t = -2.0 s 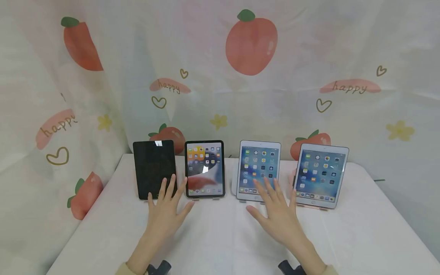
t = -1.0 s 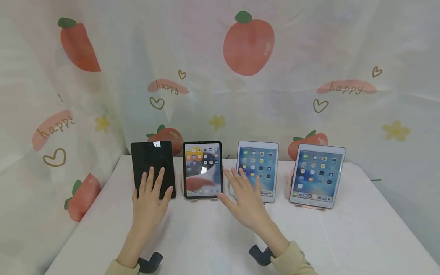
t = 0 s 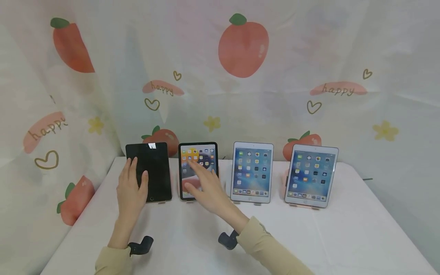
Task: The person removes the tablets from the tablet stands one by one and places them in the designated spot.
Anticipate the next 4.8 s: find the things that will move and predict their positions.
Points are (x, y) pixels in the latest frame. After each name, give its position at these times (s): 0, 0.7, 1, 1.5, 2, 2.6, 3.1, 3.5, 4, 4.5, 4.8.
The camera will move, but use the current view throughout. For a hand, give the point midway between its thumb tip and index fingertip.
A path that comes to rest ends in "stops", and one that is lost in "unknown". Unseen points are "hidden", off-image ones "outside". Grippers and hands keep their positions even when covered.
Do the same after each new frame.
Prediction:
left hand: (150, 165) (138, 160) (135, 158) (133, 154) (132, 152) (133, 152) (134, 152) (134, 152) (134, 153) (133, 153) (130, 157)
right hand: (195, 172) (189, 160) (187, 156) (181, 152) (177, 150) (175, 150) (175, 149) (175, 150) (175, 151) (176, 153) (175, 156)

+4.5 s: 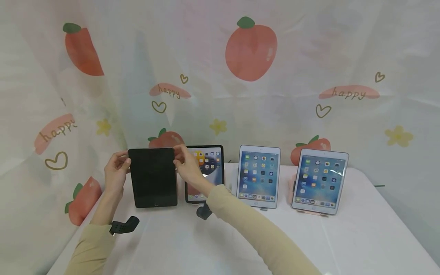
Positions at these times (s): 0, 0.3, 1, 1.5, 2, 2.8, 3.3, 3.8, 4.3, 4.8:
black tablet with screen off: (153, 178) (152, 182) (150, 196) (150, 208) (149, 218) (148, 231) (147, 238) (147, 241) stops
left hand: (139, 155) (137, 159) (134, 171) (135, 179) (137, 187) (140, 199) (141, 205) (140, 208) (141, 211) (141, 213)
right hand: (182, 155) (181, 158) (180, 170) (180, 178) (180, 188) (182, 199) (181, 205) (181, 208) (180, 211) (182, 212)

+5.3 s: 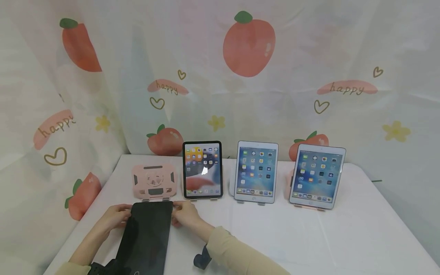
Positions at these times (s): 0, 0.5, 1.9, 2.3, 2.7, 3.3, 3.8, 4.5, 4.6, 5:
left hand: (140, 208) (141, 208) (156, 194) (165, 186) (172, 177) (183, 168) (188, 163) (190, 157) (190, 155) (191, 150)
right hand: (181, 208) (182, 209) (197, 196) (207, 188) (216, 179) (224, 166) (231, 158) (231, 150) stops

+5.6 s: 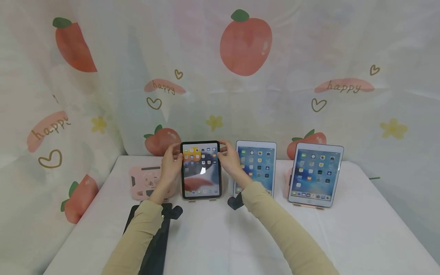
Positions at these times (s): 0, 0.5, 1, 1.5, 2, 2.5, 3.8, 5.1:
black-framed tablet with lit screen: (201, 170) (201, 170) (201, 170) (200, 171) (199, 170) (200, 170) (199, 189) (202, 216)
left hand: (189, 149) (189, 149) (189, 150) (188, 150) (187, 150) (186, 149) (185, 165) (188, 186)
right hand: (226, 146) (227, 146) (227, 146) (227, 146) (227, 146) (228, 147) (229, 163) (233, 184)

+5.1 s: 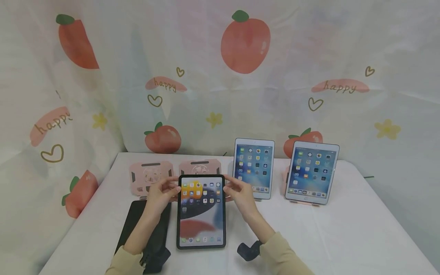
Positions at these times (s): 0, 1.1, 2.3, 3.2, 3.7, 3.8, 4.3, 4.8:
black-framed tablet with lit screen: (201, 211) (198, 225) (198, 229) stops
left hand: (188, 182) (186, 196) (187, 203) (186, 204) (190, 202) (193, 200) (204, 196) (217, 188)
right hand: (232, 181) (228, 194) (227, 201) (227, 201) (228, 201) (230, 200) (243, 194) (255, 188)

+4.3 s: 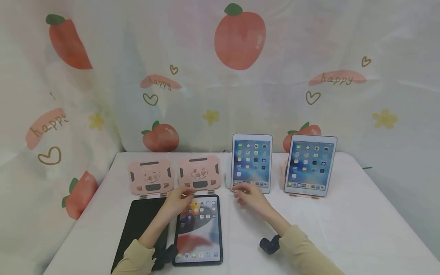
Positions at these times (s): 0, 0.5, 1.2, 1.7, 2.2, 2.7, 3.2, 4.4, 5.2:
left hand: (203, 193) (216, 185) (226, 174) (230, 167) (234, 161) (236, 154) (236, 148) (241, 142) (241, 142)
right hand: (242, 190) (254, 184) (265, 174) (274, 166) (280, 157) (281, 148) (281, 144) stops

